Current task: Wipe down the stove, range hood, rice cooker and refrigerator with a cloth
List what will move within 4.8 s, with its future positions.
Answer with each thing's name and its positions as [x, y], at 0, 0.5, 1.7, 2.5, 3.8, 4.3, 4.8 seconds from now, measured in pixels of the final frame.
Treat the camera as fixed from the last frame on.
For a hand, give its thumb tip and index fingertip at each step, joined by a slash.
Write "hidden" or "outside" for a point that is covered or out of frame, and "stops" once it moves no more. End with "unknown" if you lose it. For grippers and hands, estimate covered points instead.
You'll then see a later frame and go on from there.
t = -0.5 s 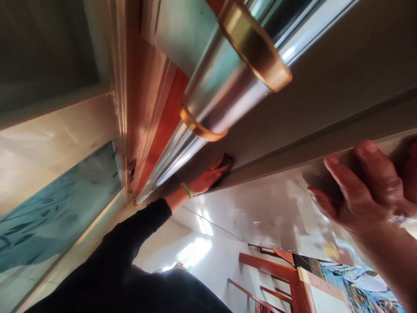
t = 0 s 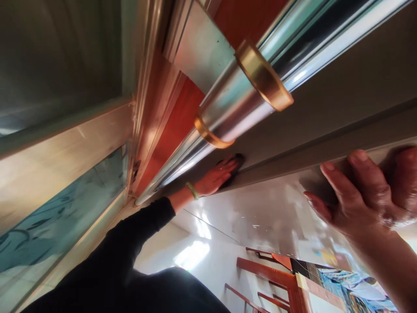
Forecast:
green cloth with black trim: [233, 165] [221, 171] [346, 109] outside hidden [208, 177] [193, 180]
left hand: [226, 178]/[235, 165] [226, 182]/[233, 165] [341, 146]/[384, 102] outside unknown

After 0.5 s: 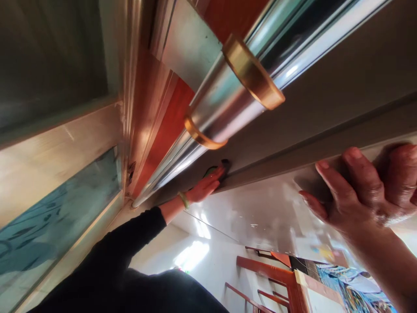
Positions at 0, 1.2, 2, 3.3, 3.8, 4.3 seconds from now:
green cloth with black trim: [218, 171] [341, 109] outside hidden [206, 178] [191, 181]
left hand: [223, 182]/[231, 166] [336, 146]/[378, 102] outside unknown

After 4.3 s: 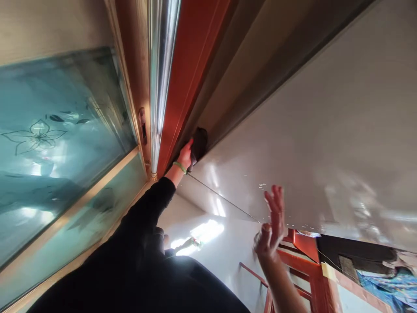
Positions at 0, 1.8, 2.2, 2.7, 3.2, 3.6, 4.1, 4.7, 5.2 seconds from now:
green cloth with black trim: [199, 145] hidden [317, 83] [213, 139] [212, 152] [248, 186] [338, 165] [254, 189] [277, 179]
right hand: [266, 226]/[267, 194] [245, 226]/[232, 213] [256, 233]/[243, 221] [239, 238]/[226, 228] [232, 236]/[218, 225] [236, 262]/[222, 246] [235, 271]/[221, 252] [257, 248]/[250, 228] [269, 171]/[279, 165]

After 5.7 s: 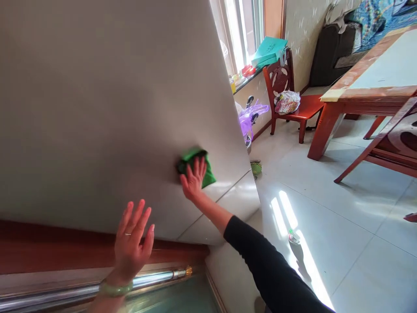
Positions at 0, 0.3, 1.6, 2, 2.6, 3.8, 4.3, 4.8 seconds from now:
green cloth with black trim: [197, 168] [224, 94] [234, 159] [243, 172] hidden [162, 161] [131, 166] [182, 137]
white spray bottle with green nozzle: [295, 243] [295, 243] [295, 243] [295, 243] [301, 244] [253, 199] [260, 218] [269, 202]
left hand: [151, 224]/[149, 210] [150, 215]/[145, 199] [238, 170]/[238, 159] [248, 181]/[246, 171] unknown
right hand: [183, 169]/[185, 158] [208, 98]/[211, 82] [269, 213]/[255, 207] unknown

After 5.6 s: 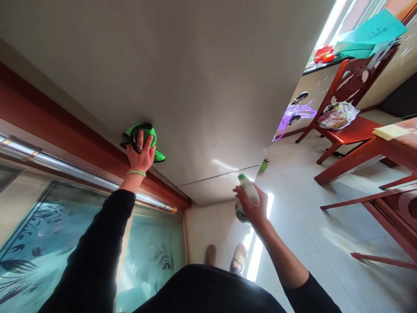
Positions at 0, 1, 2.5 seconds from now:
white spray bottle with green nozzle: [246, 201] [149, 213] [247, 217]
left hand: [156, 147]/[152, 137] [146, 147]/[151, 139] [145, 148]/[142, 140]
right hand: [237, 187]/[236, 188] [168, 204]/[172, 201] [243, 202]/[244, 200]

